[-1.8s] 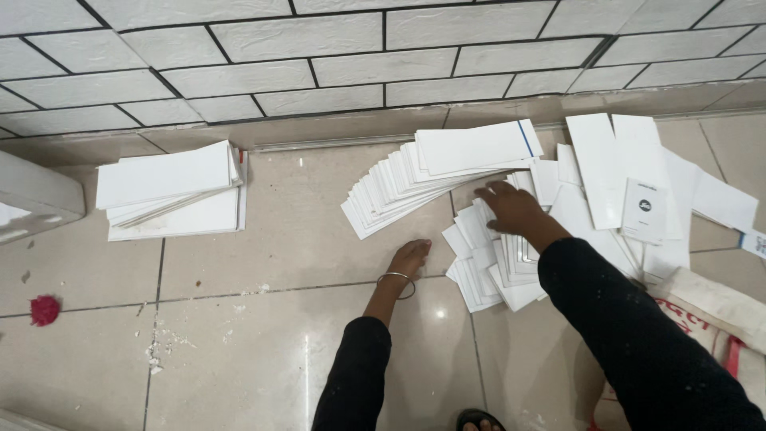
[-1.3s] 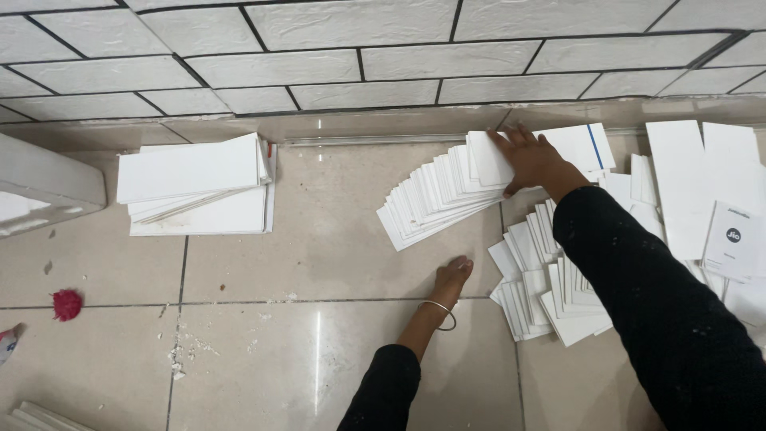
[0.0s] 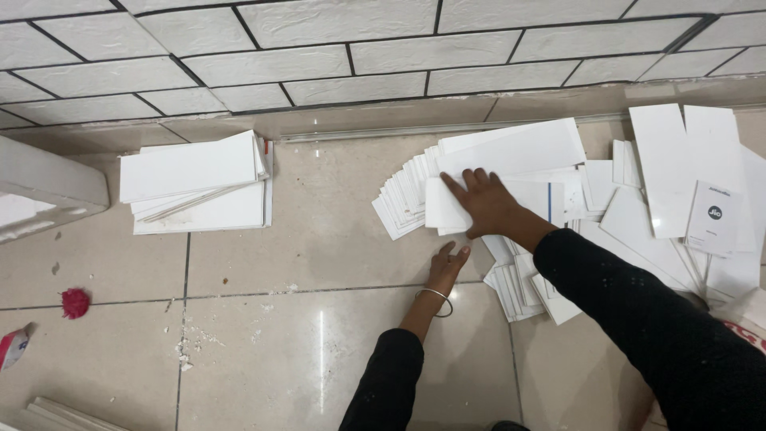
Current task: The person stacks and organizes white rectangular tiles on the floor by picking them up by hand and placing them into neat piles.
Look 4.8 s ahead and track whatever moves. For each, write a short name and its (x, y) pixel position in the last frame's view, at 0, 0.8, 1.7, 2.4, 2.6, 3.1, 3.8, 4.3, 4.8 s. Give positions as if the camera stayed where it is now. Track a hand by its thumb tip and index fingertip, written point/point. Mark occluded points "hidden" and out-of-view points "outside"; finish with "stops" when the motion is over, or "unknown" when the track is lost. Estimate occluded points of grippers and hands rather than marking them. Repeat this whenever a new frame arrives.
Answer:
white tile bunch with blue stripe: (496, 205) (353, 324) (299, 358) outside outside outside outside stops
left hand: (468, 249)/(453, 246) (348, 350)/(345, 338) (299, 408)/(292, 384) outside outside outside outside outside (366, 301)/(347, 279)
right hand: (476, 239)/(444, 178) (371, 347)/(341, 273) (292, 361)/(291, 342) outside outside outside outside (201, 387)/(179, 365) (409, 292)/(389, 275)

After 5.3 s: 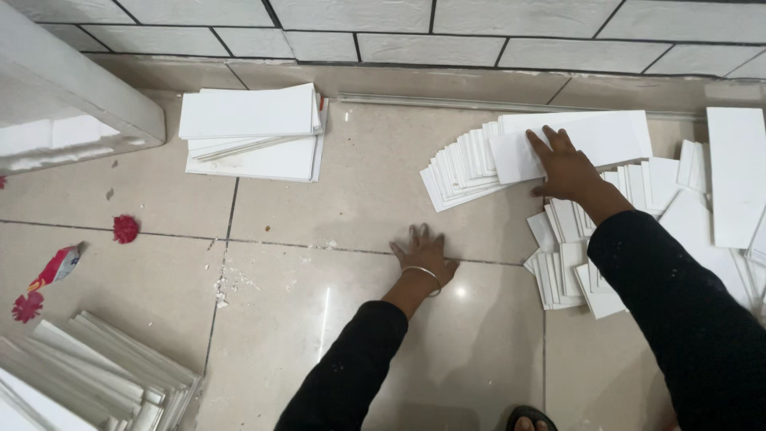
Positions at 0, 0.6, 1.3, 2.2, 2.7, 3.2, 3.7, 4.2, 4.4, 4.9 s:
plain white tile bunch: (570, 147) (542, 142) (536, 180) (515, 204) outside outside outside outside outside outside
left hand: (453, 267)/(438, 237) (464, 272)/(450, 233) (476, 222)/(470, 218) (466, 222)/(456, 212) (401, 258)/(395, 249) (388, 311)/(366, 270) (396, 330)/(260, 306) (112, 378)/(66, 349) (86, 418)/(102, 372) outside
right hand: (534, 198)/(525, 135) (498, 205)/(488, 143) (490, 196)/(497, 152) (492, 180)/(489, 174) (461, 245)/(438, 225) (424, 310)/(412, 285) (370, 339)/(356, 312) outside/(280, 373) outside/(225, 424) outside

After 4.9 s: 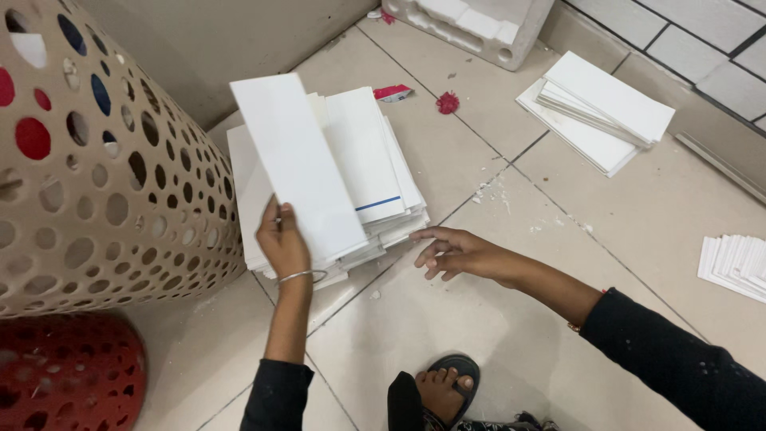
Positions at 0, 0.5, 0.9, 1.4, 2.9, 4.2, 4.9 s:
plain white tile bunch: (298, 170) (259, 196) stops
left hand: (289, 206)/(286, 192) (237, 216)/(236, 215) (311, 211)/(279, 189) (648, 240)/(637, 215) (730, 316)/(721, 330) (714, 330)/(700, 324) (759, 279)/(754, 266)
right hand: (429, 264)/(413, 240) (417, 268)/(403, 258) (449, 276)/(429, 264) (612, 318)/(592, 298) outside outside outside

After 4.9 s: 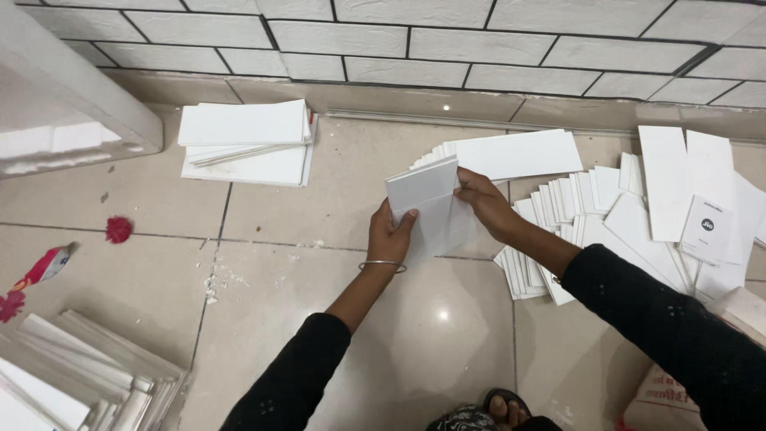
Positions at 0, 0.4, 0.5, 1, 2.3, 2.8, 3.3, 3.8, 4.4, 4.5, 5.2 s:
plain white tile bunch: (431, 210) (353, 271) (353, 280) (322, 328) outside outside outside outside stops
left hand: (415, 210)/(411, 198) (346, 265)/(334, 244) (342, 280)/(332, 261) (328, 320)/(285, 282) outside outside outside (104, 337)/(80, 321) (438, 208)/(434, 209) (437, 193)/(457, 201) (437, 203)/(459, 208)
right hand: (456, 195)/(438, 182) (384, 257)/(368, 241) (374, 272)/(360, 261) (351, 310)/(336, 302) outside/(32, 396) outside/(39, 405) outside/(17, 378) (186, 343)/(190, 314) (497, 276)/(493, 262) (514, 264)/(508, 253) (490, 192)/(467, 149)

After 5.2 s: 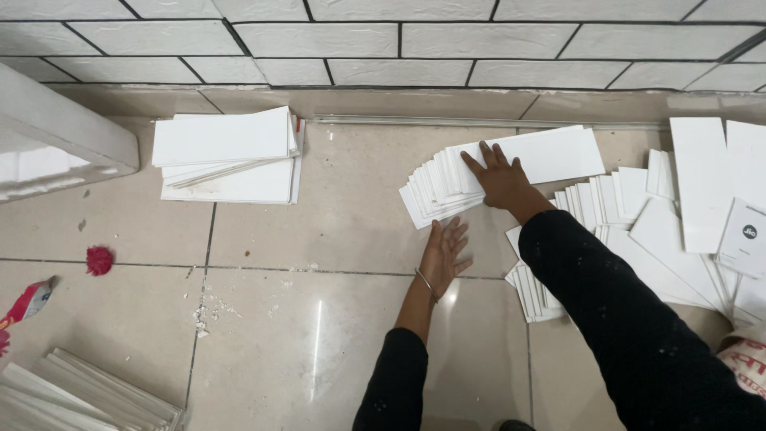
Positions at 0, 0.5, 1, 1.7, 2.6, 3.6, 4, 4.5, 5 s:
white and cream tile bunch: (533, 158) (506, 200) (495, 219) (415, 223) (292, 389) (191, 416) outside outside outside
left hand: (434, 219)/(458, 219) (431, 224)/(447, 227) (447, 235)/(449, 228) (391, 215)/(387, 208) (306, 356)/(281, 328) (222, 423)/(226, 403) outside outside outside
right hand: (491, 200)/(465, 154) (462, 236)/(449, 176) (446, 223)/(459, 175) (447, 199)/(443, 158) (335, 346)/(317, 335) (206, 359)/(215, 340) outside outside outside

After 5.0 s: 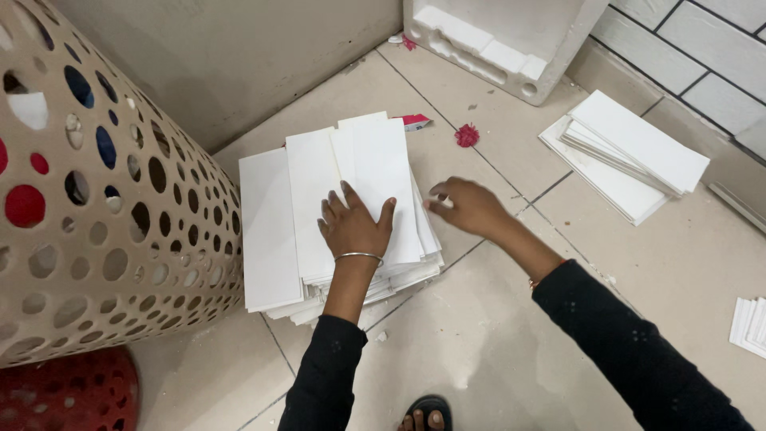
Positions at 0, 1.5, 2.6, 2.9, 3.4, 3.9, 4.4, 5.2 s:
left hand: (393, 202)/(342, 187) outside outside outside outside outside/(765, 355) outside/(750, 359) (765, 358)/(731, 359)
right hand: (426, 207)/(434, 198) outside outside outside outside outside outside outside

